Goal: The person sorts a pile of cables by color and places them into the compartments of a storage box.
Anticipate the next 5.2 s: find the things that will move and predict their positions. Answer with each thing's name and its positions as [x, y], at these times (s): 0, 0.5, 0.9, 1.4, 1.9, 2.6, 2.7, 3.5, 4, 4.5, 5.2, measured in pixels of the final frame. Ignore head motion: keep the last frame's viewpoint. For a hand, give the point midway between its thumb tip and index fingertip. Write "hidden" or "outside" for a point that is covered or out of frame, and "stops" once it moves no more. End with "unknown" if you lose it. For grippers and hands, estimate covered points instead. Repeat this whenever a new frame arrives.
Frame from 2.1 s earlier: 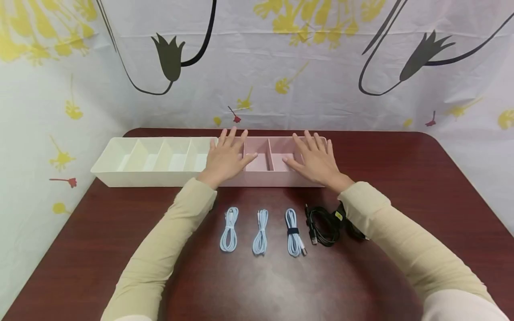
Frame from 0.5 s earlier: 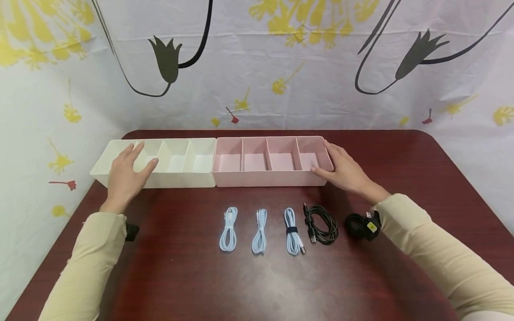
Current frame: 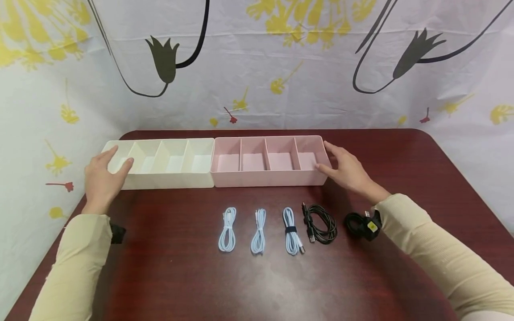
white four-compartment storage box: [155, 164] [155, 164] [155, 164] [155, 164] [155, 163] [156, 163] [155, 163] [156, 163] [156, 163] [158, 163] [168, 163]
pink four-compartment storage box: [270, 161] [270, 161] [270, 161] [270, 161] [270, 161] [270, 161] [270, 162] [270, 161] [269, 161] [272, 161] [281, 162]
left hand: [126, 152] [105, 155] [99, 157] [97, 161] [100, 161] [102, 161] [102, 161] [100, 162] [100, 161] [103, 161] [112, 161]
right hand: [326, 153] [326, 156] [328, 157] [331, 156] [331, 156] [331, 156] [330, 157] [330, 157] [330, 157] [334, 157] [343, 158]

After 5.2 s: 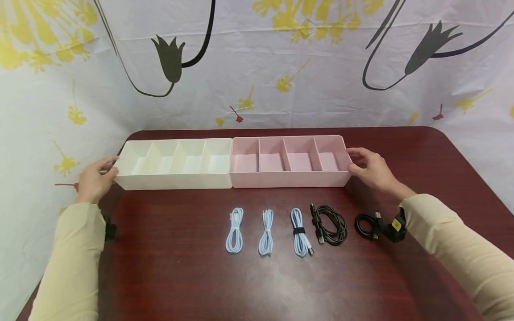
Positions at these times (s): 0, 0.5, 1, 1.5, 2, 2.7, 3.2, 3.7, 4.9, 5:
white four-compartment storage box: [174, 163] [184, 164] [192, 164] [199, 165] [206, 166] [214, 166] [220, 167] [226, 167] [232, 169] [232, 169]
pink four-compartment storage box: [289, 161] [299, 162] [309, 164] [317, 165] [325, 165] [335, 166] [342, 166] [348, 167] [354, 167] [354, 167]
left hand: [119, 162] [129, 160] [138, 162] [145, 162] [152, 162] [160, 162] [167, 163] [171, 164] [178, 166] [176, 166]
right hand: [353, 157] [363, 159] [375, 160] [382, 162] [392, 163] [401, 163] [409, 164] [415, 164] [422, 163] [420, 162]

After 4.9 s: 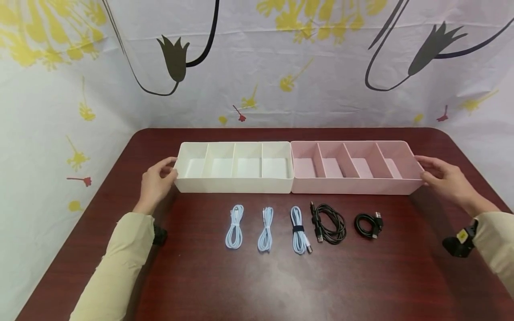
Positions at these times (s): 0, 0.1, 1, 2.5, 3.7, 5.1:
right hand: [423, 164] [421, 164] [423, 168] [410, 199] [384, 214] [382, 217]

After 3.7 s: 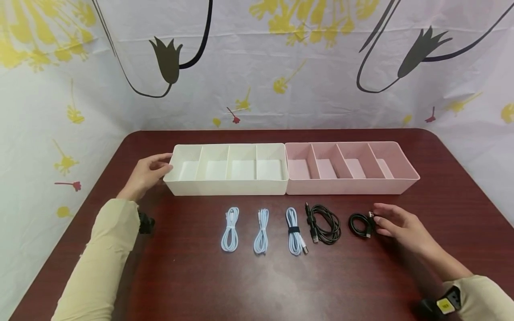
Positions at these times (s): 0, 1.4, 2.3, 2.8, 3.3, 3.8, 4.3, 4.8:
right hand: [377, 212] [376, 216] [373, 219] stops

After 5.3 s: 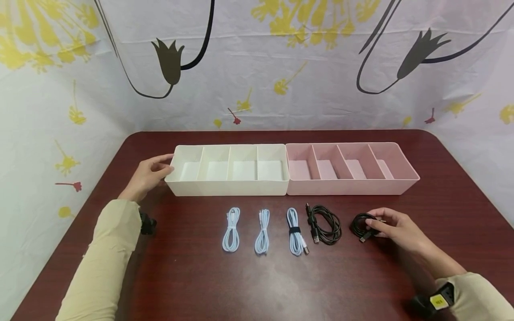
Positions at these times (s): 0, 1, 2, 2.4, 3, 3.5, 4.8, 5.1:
small coiled black cable: [364, 226] [367, 220] [361, 211] [358, 204] [353, 194] [348, 186] [342, 174] [341, 170]
right hand: [371, 220] [373, 214] [367, 205] [363, 198] [359, 187] [355, 179] [348, 166] [347, 162]

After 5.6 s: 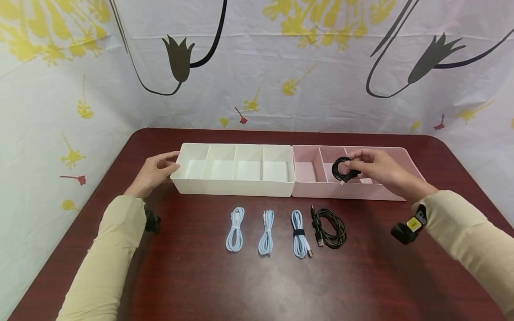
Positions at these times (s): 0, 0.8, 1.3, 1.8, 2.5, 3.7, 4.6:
small coiled black cable: [345, 169] [341, 167] [338, 166] [336, 166] [332, 169] stops
right hand: [351, 161] [347, 159] [342, 157] [340, 158] [333, 161] stops

